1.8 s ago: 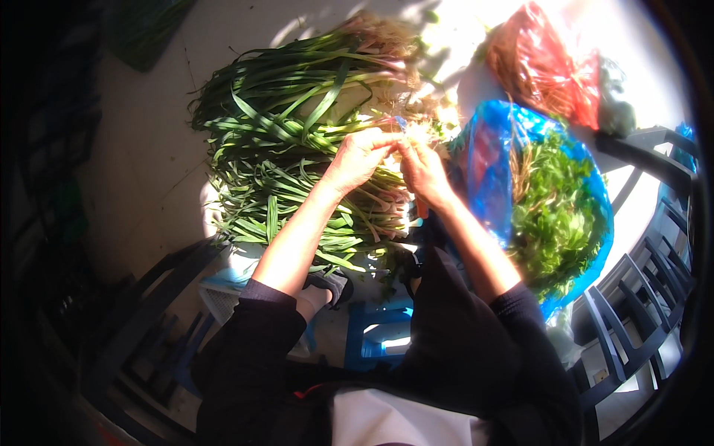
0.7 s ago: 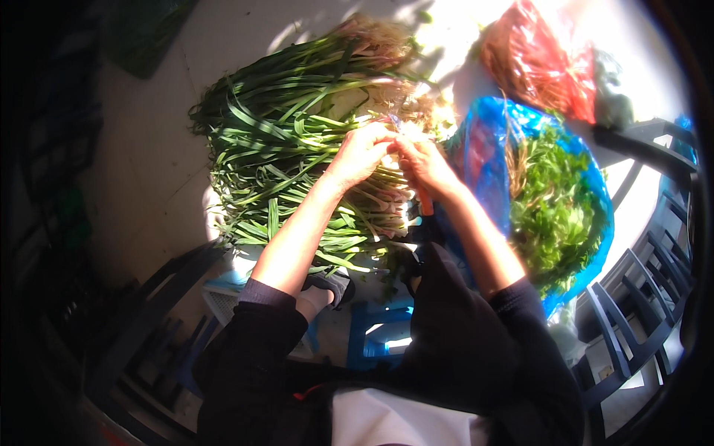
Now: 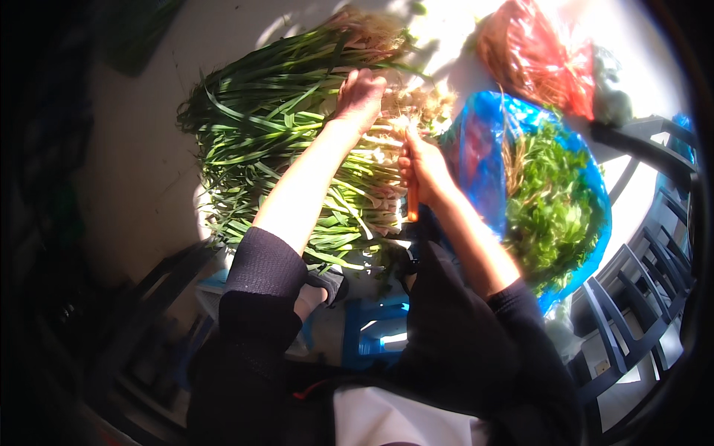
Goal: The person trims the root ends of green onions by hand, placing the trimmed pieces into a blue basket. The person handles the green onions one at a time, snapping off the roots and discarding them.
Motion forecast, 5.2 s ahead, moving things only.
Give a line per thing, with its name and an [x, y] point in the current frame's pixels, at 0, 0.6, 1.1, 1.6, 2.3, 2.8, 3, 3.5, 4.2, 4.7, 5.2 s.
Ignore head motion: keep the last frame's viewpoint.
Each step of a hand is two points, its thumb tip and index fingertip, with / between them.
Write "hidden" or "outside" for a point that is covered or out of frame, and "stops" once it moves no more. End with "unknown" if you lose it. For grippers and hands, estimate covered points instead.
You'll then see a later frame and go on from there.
small knife with orange handle: [412, 176] [401, 168] [417, 169] [408, 165] [411, 175] [396, 166] [400, 167] [416, 169] [426, 165] [432, 171] [422, 170]
thick green onion with white stalk: hidden hidden hidden hidden hidden hidden hidden hidden [321, 152] [272, 101] [74, 256]
green onion: [318, 94] [312, 129] hidden hidden hidden hidden hidden hidden hidden hidden hidden
green onion: hidden hidden [321, 104] [317, 126] hidden hidden hidden hidden hidden hidden hidden
green onion: hidden hidden hidden hidden [318, 86] [306, 123] [308, 125] hidden hidden hidden hidden
left hand: [380, 97]/[381, 85] [387, 132]/[388, 126] [388, 101]/[389, 94] [390, 131]/[395, 126] [381, 74]/[381, 70] [373, 133]/[376, 128] [375, 134]/[381, 129] [360, 88]/[362, 85] [370, 151]/[376, 140] [297, 85]/[303, 78] [62, 279]/[37, 177]
right hand: [409, 126]/[406, 154] [392, 126]/[389, 144] [418, 117]/[412, 150] [399, 125]/[394, 142] [411, 127]/[407, 151] [383, 129]/[383, 145] [386, 129]/[385, 147] [425, 118]/[411, 144] [418, 127]/[416, 147] [441, 123]/[431, 147] [420, 129]/[427, 148]

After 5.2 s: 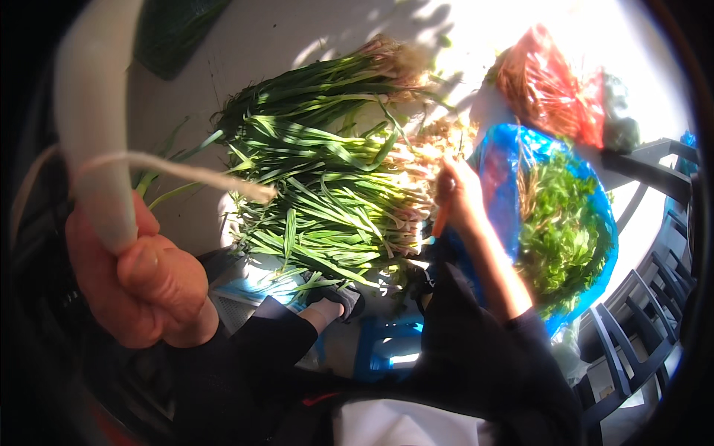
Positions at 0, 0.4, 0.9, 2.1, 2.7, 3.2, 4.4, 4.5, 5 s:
small knife with orange handle: [445, 195] [453, 188] [441, 181] [428, 182] [448, 195] [438, 188] stops
thick green onion with white stalk: [125, 229] [338, 176] stops
bunch of green onions: [312, 151] [312, 151] [319, 183] [319, 159] hidden hidden hidden hidden hidden
green onion: hidden hidden hidden hidden [362, 126] [353, 148] [338, 148] [346, 152] [354, 149]
left hand: [138, 237]/[114, 141] [366, 141]/[369, 127] [346, 181]/[345, 173] [410, 154]/[413, 150] [426, 124]/[424, 114] [423, 154]/[425, 146] [394, 163]/[403, 153] [411, 162]/[418, 153] [420, 158]/[425, 156]
right hand: [446, 157]/[451, 175] [452, 153]/[449, 166] [450, 145]/[441, 156] [417, 149]/[414, 166] [459, 150]/[444, 175] [432, 153]/[430, 170] [422, 156]/[425, 173] [421, 155]/[420, 173] [429, 152]/[423, 167]

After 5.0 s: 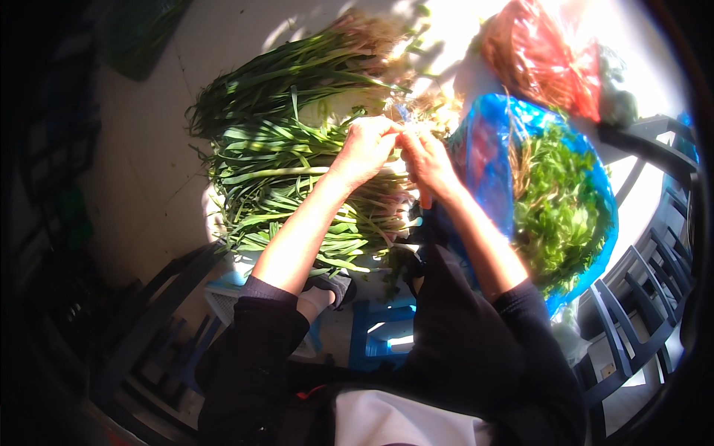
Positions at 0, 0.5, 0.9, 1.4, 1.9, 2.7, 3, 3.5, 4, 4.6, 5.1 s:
small knife with orange handle: [417, 162] [423, 176] [417, 175] [408, 173] [426, 178] [410, 169] [409, 178] [415, 170] [413, 170] [417, 173] [419, 160]
green onion: hidden [320, 111] [315, 120] [315, 139] [330, 130] hidden hidden hidden hidden hidden hidden
green onion: hidden hidden hidden hidden hidden hidden hidden [306, 111] [321, 131] hidden hidden
green onion: hidden hidden hidden hidden hidden hidden hidden hidden hidden [311, 98] [307, 125]
left hand: [396, 136]/[402, 133] [380, 98]/[377, 85] [381, 111]/[386, 103] [385, 145]/[388, 141] [394, 123]/[395, 115] [384, 140]/[387, 136] [375, 134]/[378, 129] [370, 96]/[367, 87] [391, 137]/[395, 131] [361, 84]/[367, 78] [372, 123]/[380, 122]
right hand: [406, 129]/[400, 146] [419, 127]/[413, 158] [412, 132]/[411, 156] [393, 135]/[393, 151] [420, 131]/[422, 163] [390, 137]/[389, 153] [389, 148]/[389, 172] [409, 129]/[407, 150] [399, 131]/[399, 154] [408, 133]/[410, 154] [391, 131]/[395, 137]

